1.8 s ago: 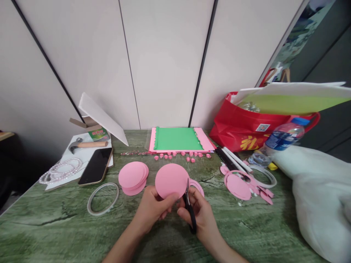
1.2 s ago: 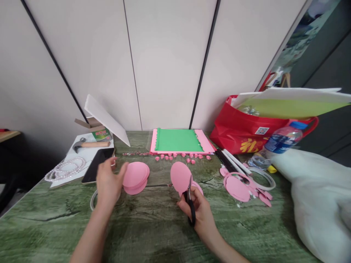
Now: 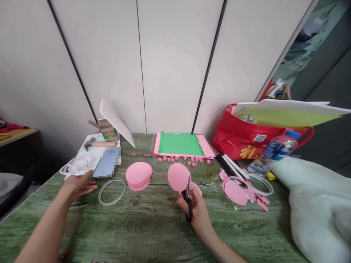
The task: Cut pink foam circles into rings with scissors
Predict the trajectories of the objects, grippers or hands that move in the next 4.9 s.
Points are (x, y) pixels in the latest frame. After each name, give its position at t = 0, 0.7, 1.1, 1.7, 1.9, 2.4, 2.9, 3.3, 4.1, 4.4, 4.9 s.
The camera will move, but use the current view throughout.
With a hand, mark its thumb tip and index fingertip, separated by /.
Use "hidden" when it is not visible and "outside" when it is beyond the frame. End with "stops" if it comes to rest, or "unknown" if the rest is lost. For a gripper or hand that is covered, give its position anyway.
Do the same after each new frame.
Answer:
left hand: (97, 170)/(95, 175) (105, 174)/(106, 171) (111, 162)/(108, 170) (175, 176)/(178, 179) (180, 183)/(178, 184) (173, 180)/(172, 183) (179, 184)/(176, 184) (181, 186)/(177, 193) (179, 184)/(176, 194) (179, 183)/(174, 194) (177, 182)/(176, 189)
right hand: (176, 199)/(183, 194) (176, 199)/(182, 193) (175, 200)/(182, 192) (177, 206)/(181, 196) (178, 211)/(179, 197) (176, 207)/(180, 196) (179, 205)/(180, 194) (180, 202)/(184, 187) (179, 202)/(181, 191) (177, 202)/(183, 192) (174, 205)/(182, 192)

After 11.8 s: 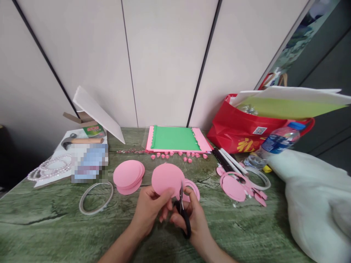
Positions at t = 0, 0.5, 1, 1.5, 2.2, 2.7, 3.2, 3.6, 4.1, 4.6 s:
left hand: (175, 190)/(171, 205) (177, 193)/(172, 206) (176, 192)/(170, 202) (174, 189)/(169, 199) (178, 193)/(173, 205) (177, 192)/(172, 203) (175, 190)/(170, 200) (174, 188)/(170, 197) (178, 192)/(172, 206) (177, 192)/(173, 201)
right hand: (170, 217)/(178, 190) (173, 215)/(183, 187) (170, 215)/(182, 187) (172, 210)/(180, 188) (172, 215)/(183, 186) (174, 215)/(182, 188) (171, 213)/(182, 188) (170, 213)/(181, 189) (173, 212)/(183, 187) (175, 214)/(182, 187)

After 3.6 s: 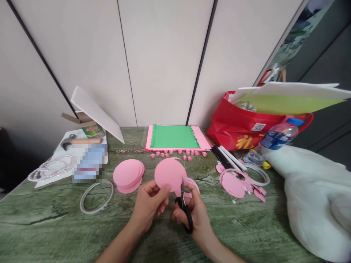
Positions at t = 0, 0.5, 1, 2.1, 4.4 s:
left hand: (173, 186)/(169, 194) (177, 190)/(172, 203) (176, 189)/(172, 199) (173, 185)/(170, 193) (175, 187)/(171, 190)

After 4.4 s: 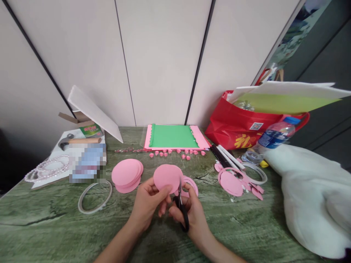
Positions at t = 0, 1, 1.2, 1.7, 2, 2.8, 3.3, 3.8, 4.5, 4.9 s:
pink foam circle: (167, 178) (170, 177) (169, 177) (167, 178) (167, 178) (167, 177) (167, 180) (168, 178) (173, 176) (176, 176)
left hand: (174, 186)/(169, 189) (171, 185)/(169, 186) (170, 183)/(168, 186) (173, 186)/(170, 196) (174, 187)/(169, 197) (172, 184)/(167, 194) (175, 187)/(170, 204) (175, 187)/(170, 199) (162, 174)/(160, 176) (150, 168)/(150, 172)

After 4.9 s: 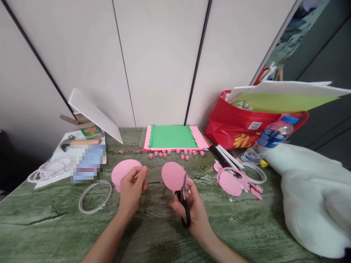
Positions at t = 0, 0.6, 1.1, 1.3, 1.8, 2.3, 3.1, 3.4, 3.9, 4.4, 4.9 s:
left hand: (148, 168)/(148, 173) (105, 152)/(81, 148) (106, 150)/(79, 151) (107, 151)/(80, 147) (171, 178)/(172, 177) (179, 185)/(179, 192) (179, 187)/(176, 199) (179, 187)/(176, 198) (178, 186)/(175, 196) (175, 185)/(173, 194) (175, 184)/(171, 200)
right hand: (170, 203)/(180, 183) (171, 198)/(180, 181) (169, 201)/(179, 181) (168, 202)/(177, 184) (169, 208)/(178, 182) (174, 207)/(179, 187) (177, 210)/(177, 191) (178, 209)/(177, 193) (179, 210)/(178, 194) (176, 208)/(178, 197) (173, 212)/(176, 201)

